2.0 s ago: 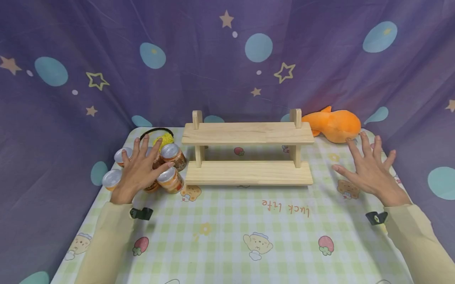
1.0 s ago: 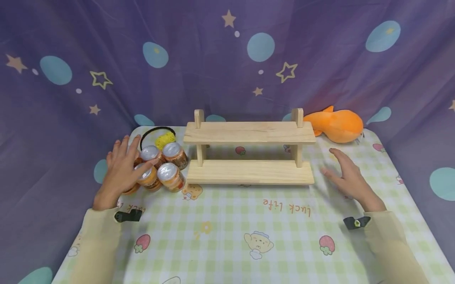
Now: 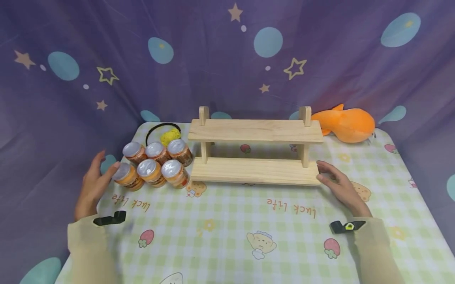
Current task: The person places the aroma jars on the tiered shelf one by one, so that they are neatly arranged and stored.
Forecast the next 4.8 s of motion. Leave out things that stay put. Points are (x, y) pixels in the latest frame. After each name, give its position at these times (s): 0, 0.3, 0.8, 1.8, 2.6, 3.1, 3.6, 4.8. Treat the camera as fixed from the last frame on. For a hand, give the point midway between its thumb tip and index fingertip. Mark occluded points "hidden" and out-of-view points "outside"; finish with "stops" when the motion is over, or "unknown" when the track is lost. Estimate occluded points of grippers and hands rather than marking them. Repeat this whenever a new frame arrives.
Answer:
orange aroma jar with silver lid: (127, 177) (127, 177) (128, 176) (129, 178) (118, 172) (118, 163) (134, 154) (194, 134)
left hand: (104, 156) (106, 162) (115, 168) (118, 170) (104, 166) (102, 156) (116, 144) (179, 124)

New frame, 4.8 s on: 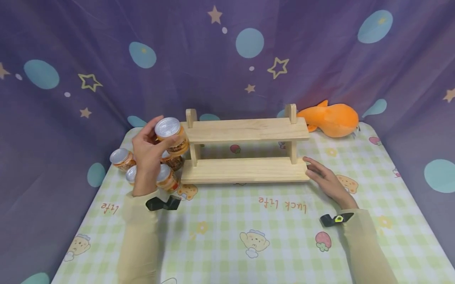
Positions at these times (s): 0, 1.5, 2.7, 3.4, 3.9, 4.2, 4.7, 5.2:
orange aroma jar with silver lid: (172, 136) (218, 124) (245, 119) (259, 117) (266, 116) (268, 116) stops
left hand: (165, 127) (213, 114) (241, 106) (256, 104) (264, 105) stops

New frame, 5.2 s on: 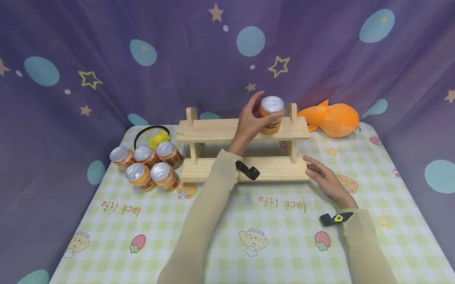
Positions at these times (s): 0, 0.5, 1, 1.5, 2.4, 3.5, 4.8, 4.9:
left hand: (266, 103) (255, 104) (239, 105) (223, 112) (189, 130) (149, 146) (121, 161) (123, 162)

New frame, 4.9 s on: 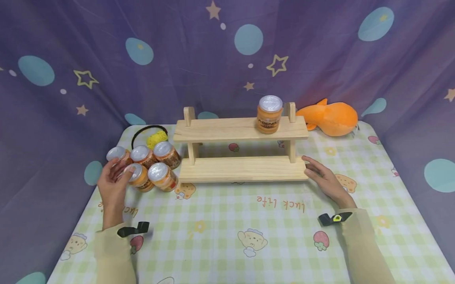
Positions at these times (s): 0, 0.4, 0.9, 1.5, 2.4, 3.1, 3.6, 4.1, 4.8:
orange aroma jar with silver lid: (139, 177) (138, 177) (137, 178) (137, 177) (130, 176) (126, 168) (137, 159) (153, 150) (175, 141)
left hand: (120, 162) (127, 166) (128, 170) (129, 171) (120, 170) (114, 162) (125, 152) (142, 141) (165, 132)

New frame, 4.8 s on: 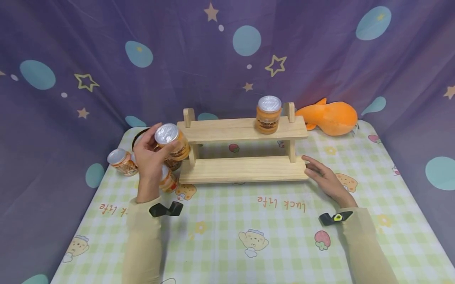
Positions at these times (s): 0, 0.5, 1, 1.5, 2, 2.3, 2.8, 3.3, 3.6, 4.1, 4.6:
orange aroma jar with silver lid: (173, 142) (185, 135) (197, 129) (211, 126) (221, 122) (226, 121) (232, 119) stops
left hand: (164, 133) (177, 125) (190, 119) (204, 115) (215, 111) (220, 110) (228, 107) (229, 106) (230, 105) (224, 107) (209, 117)

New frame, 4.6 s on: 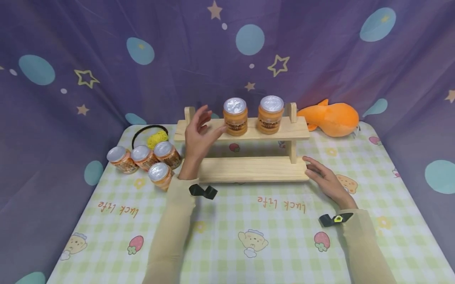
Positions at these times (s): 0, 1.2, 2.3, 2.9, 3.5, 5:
left hand: (211, 116) (173, 144) (156, 164) (150, 169) stops

